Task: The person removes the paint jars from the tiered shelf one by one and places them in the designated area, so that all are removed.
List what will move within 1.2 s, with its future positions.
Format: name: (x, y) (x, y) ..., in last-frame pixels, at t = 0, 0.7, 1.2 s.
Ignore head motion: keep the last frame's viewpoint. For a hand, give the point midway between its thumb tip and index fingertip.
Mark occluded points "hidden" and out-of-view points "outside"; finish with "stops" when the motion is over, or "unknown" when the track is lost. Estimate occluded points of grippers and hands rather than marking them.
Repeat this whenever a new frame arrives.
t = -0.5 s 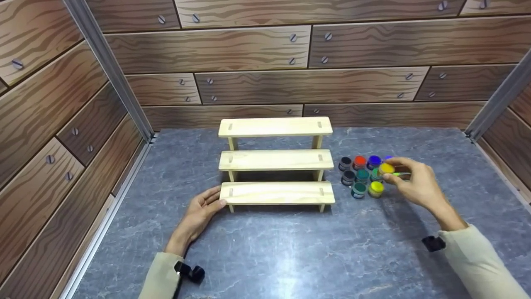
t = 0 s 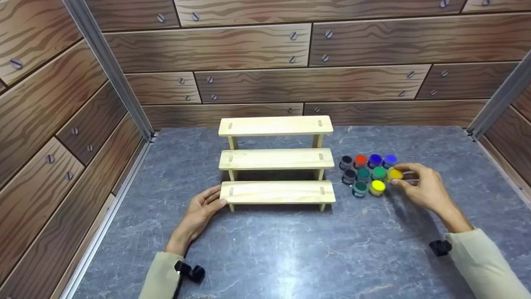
paint jar with ochre-yellow lid: (394, 176) (391, 186) (391, 186)
right hand: (397, 177) (392, 187) (393, 188)

